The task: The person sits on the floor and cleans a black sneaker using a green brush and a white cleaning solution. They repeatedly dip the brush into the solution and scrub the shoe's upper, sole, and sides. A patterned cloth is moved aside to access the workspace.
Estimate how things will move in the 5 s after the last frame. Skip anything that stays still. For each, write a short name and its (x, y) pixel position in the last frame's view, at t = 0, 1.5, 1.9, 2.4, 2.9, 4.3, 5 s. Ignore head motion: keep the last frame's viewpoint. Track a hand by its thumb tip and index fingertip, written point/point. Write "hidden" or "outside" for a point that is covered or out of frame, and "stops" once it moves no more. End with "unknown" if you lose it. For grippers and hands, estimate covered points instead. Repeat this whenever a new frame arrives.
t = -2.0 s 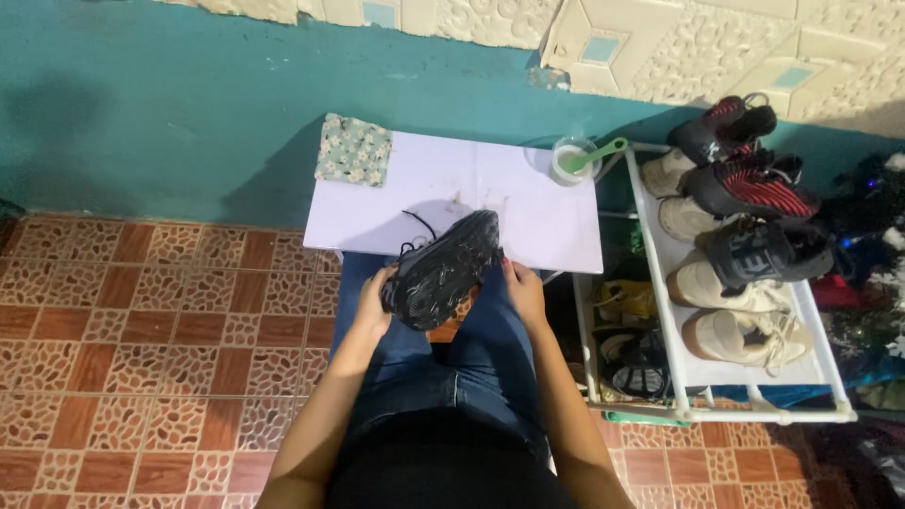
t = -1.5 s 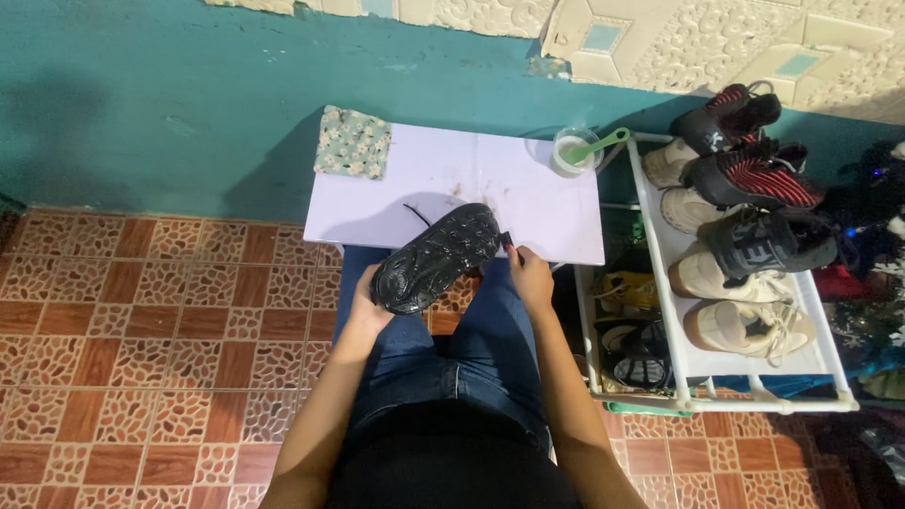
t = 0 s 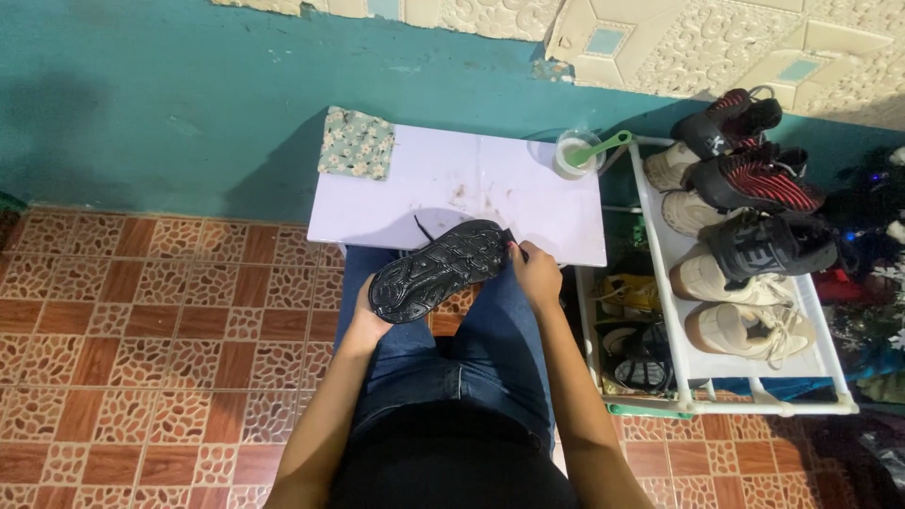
thin black toothbrush: (511, 242) (521, 239) (517, 237) (521, 240) (520, 245) (512, 254) (483, 266)
left hand: (388, 278)/(395, 279) (403, 276)/(403, 276) (408, 273)/(411, 274) (406, 271)/(405, 275) (395, 275)/(402, 274) (396, 270)/(399, 276) (406, 263)/(408, 277)
right hand: (512, 245)/(514, 254) (520, 246)/(520, 257) (519, 245)/(514, 256) (521, 246)/(517, 260) (521, 250)/(517, 268) (515, 260)/(505, 270) (489, 267)/(484, 268)

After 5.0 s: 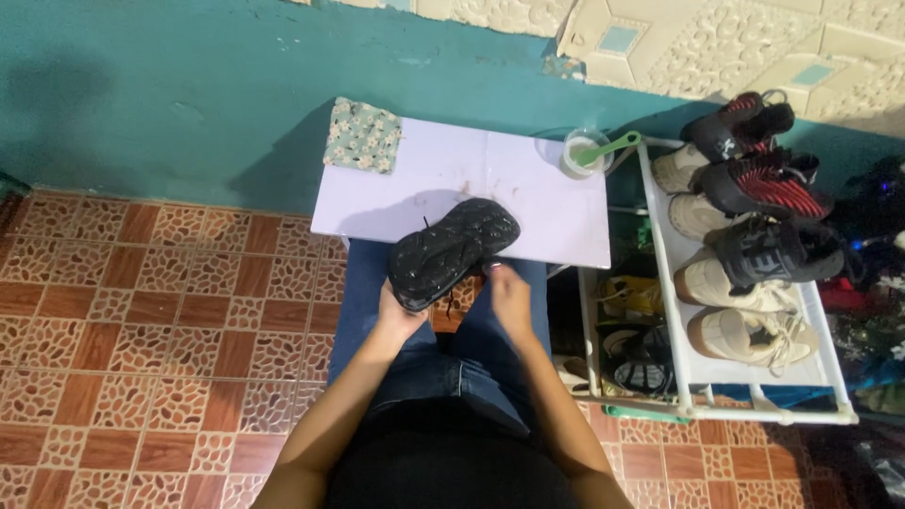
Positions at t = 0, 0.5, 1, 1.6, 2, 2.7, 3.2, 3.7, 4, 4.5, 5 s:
black sneaker: (451, 253) (463, 259) (454, 248) (467, 257) (467, 258) (461, 232) (469, 217) (465, 223) (463, 227) (465, 227) (452, 208)
thin black toothbrush: (489, 266) hidden hidden hidden (511, 256) (589, 153) (596, 121) (600, 116) (617, 114) stops
left hand: (412, 261)/(415, 275) (417, 265)/(418, 285) (425, 276)/(424, 268) (460, 294)/(447, 273) (459, 291)/(443, 268) (447, 272)/(439, 243) (447, 253)/(444, 227) (442, 260)/(439, 234) (441, 261)/(435, 234) (444, 262)/(439, 236) (427, 237)/(415, 213)
right hand: (495, 268)/(490, 268) (519, 257)/(508, 269) (507, 249)/(498, 259) (503, 268)/(493, 274) (515, 264)/(503, 275) (592, 176)/(596, 164) (607, 130)/(605, 133) (620, 127)/(618, 121) (657, 132)/(666, 121) (625, 141)/(625, 140) (608, 160)/(605, 155)

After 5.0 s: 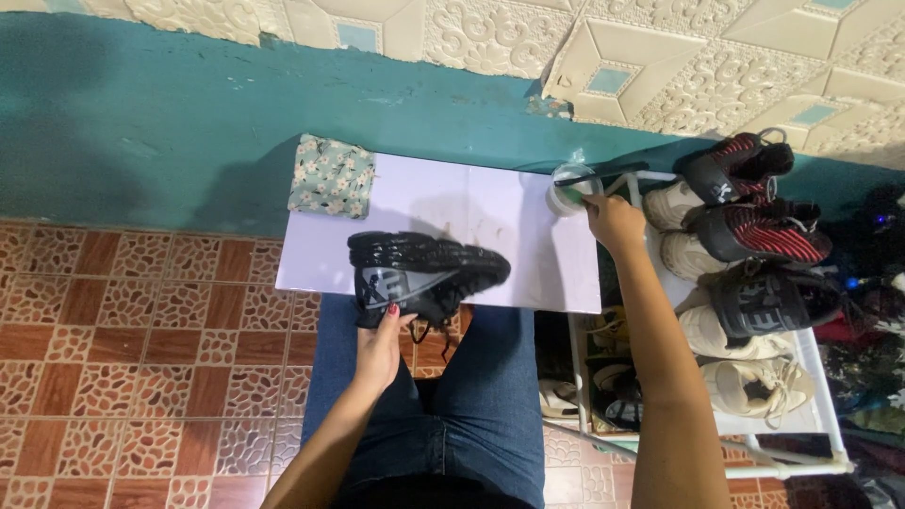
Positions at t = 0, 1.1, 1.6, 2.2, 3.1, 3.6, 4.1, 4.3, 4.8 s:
black sneaker: (423, 273) (433, 266) (429, 258) (395, 272) (284, 290) (287, 282) (302, 271) (298, 255) (306, 249)
folded floral cloth: (331, 177) (331, 177) (331, 177) (331, 177) (417, 186) (509, 249) (500, 260) (503, 260) (469, 268)
left hand: (396, 307)/(383, 278) (454, 312)/(446, 296) (428, 290)/(426, 292) (387, 310)/(393, 311) (287, 328)/(299, 336) (280, 317)/(289, 320) (322, 310)/(316, 304) (324, 288)/(315, 287) (339, 280)/(326, 281)
right hand: (591, 207)/(587, 201) (574, 220)/(578, 195) (570, 216)/(579, 196) (498, 212)/(525, 199) (378, 230)/(379, 190) (469, 264)/(483, 239) (451, 305)/(472, 250) (459, 291)/(475, 250) (430, 302)/(430, 263)

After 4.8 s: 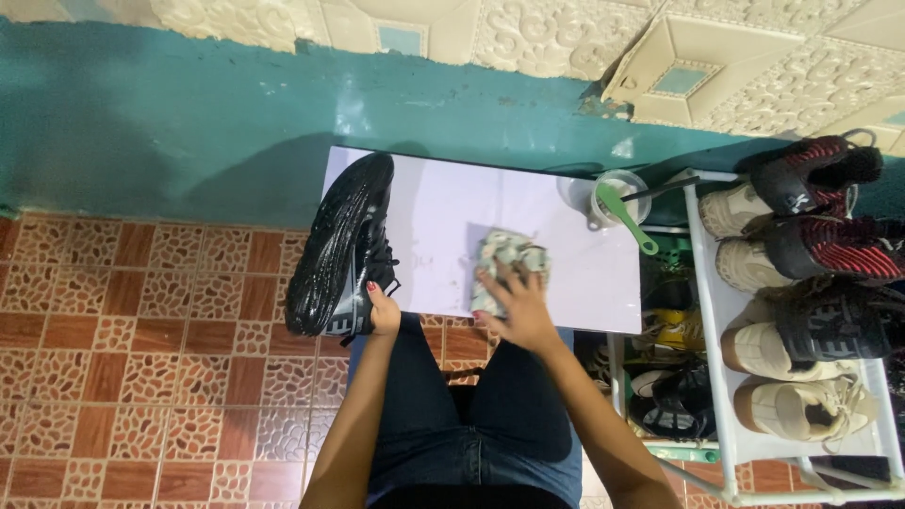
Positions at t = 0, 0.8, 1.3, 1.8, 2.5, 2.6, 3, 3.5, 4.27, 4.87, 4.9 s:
black sneaker: (341, 250) (327, 248) (322, 247) (325, 249) (332, 245) (337, 242) (449, 241) (470, 242) (466, 239) stops
green scrub brush: (624, 216) (624, 216) (624, 216) (624, 216) (624, 216) (624, 216) (621, 192) (617, 194) (632, 202) (639, 205) (630, 205)
folded floral cloth: (511, 274) (393, 208) (374, 171) (381, 181) stops
left hand: (374, 282)/(361, 282) (360, 273)/(346, 267) (357, 273)/(337, 268) (355, 279)/(354, 277) (364, 268)/(360, 265) (369, 268)/(369, 266) (477, 271)/(456, 262) (491, 269)/(476, 250) (490, 278)/(485, 270) (481, 280)/(474, 263) (481, 279)/(473, 264)
right hand: (472, 314)/(473, 273) (377, 264)/(370, 231) (350, 218)/(351, 181) (606, 297)/(635, 288) (650, 283)/(649, 278) (647, 272)/(675, 259) (632, 218)/(626, 198) (620, 211)/(621, 199) (623, 230)/(634, 208) (628, 240)/(638, 206) (625, 241)/(633, 207)

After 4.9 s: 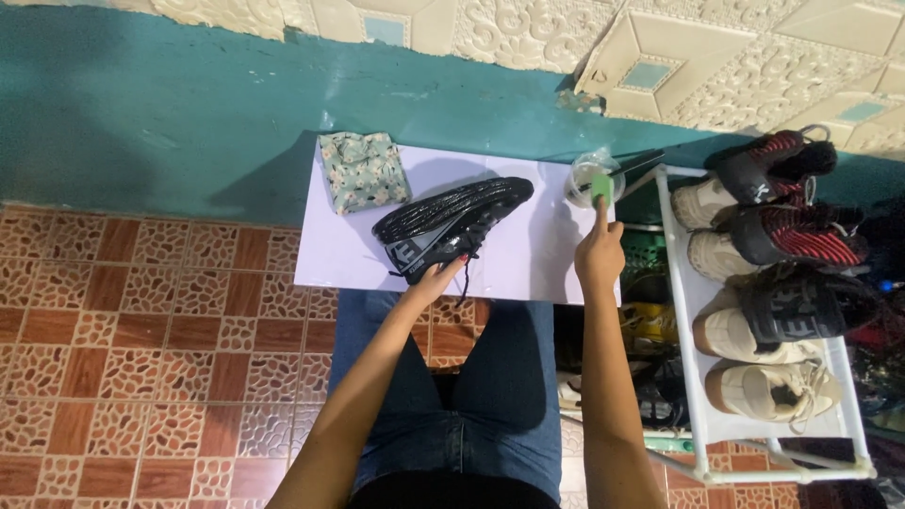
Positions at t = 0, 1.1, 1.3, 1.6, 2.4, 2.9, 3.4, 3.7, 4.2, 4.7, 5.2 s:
black sneaker: (447, 226) (446, 227) (445, 229) (446, 233) (446, 237) (448, 230) (450, 228) (452, 228) (452, 224) (472, 246) (479, 266)
green scrub brush: (601, 194) (471, 246) (480, 240) (457, 258) (517, 221) (503, 223) (504, 231) (493, 240) (517, 252) (520, 245) (527, 264)
left hand: (462, 268)/(455, 254) (433, 245)/(439, 253) (439, 254)/(427, 255) (441, 246)/(435, 250) (438, 258)/(425, 259) (457, 272)/(453, 270) (451, 247)/(453, 262) (454, 240)/(453, 256) (473, 261)/(469, 254) (480, 280)/(481, 272) (494, 293)/(481, 287)
right hand: (599, 230)/(606, 197) (486, 279)/(471, 256) (494, 273)/(479, 249) (474, 286)/(458, 269) (522, 253)/(516, 226) (506, 258)/(500, 234) (510, 265)/(502, 246) (500, 273)/(489, 253) (517, 272)/(527, 248) (521, 276)/(517, 254) (532, 295)/(525, 277)

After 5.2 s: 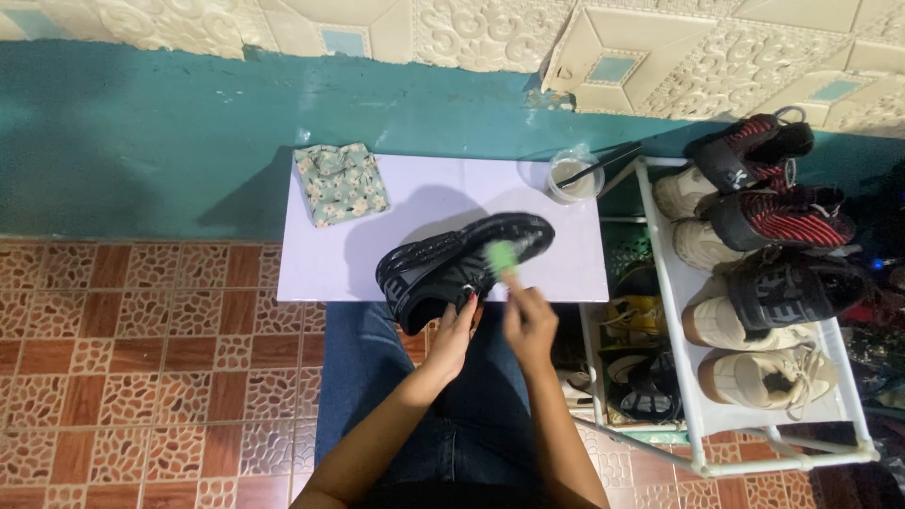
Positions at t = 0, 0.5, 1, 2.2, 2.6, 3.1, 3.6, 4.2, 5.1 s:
black sneaker: (460, 267) (488, 267) (473, 268) (474, 282) (467, 279) (469, 275) (466, 267) (447, 277) (436, 273)
green scrub brush: (503, 263) (479, 272) (483, 295) (518, 291) (534, 273) (492, 292) (472, 304) (501, 263) (582, 165)
left hand: (474, 294)/(464, 288) (457, 291)/(464, 290) (458, 315)/(460, 300) (411, 321)/(445, 304) (415, 322)/(447, 300) (417, 318)/(446, 301) (414, 315)/(443, 294) (404, 303)/(437, 294) (434, 303)/(403, 260)
right hand: (512, 293)/(504, 276) (492, 307)/(478, 287) (504, 326)/(483, 304) (526, 327)/(510, 304) (541, 316)/(536, 291) (503, 333)/(492, 308) (487, 341)/(471, 319) (517, 300)/(507, 289) (584, 187)/(583, 169)

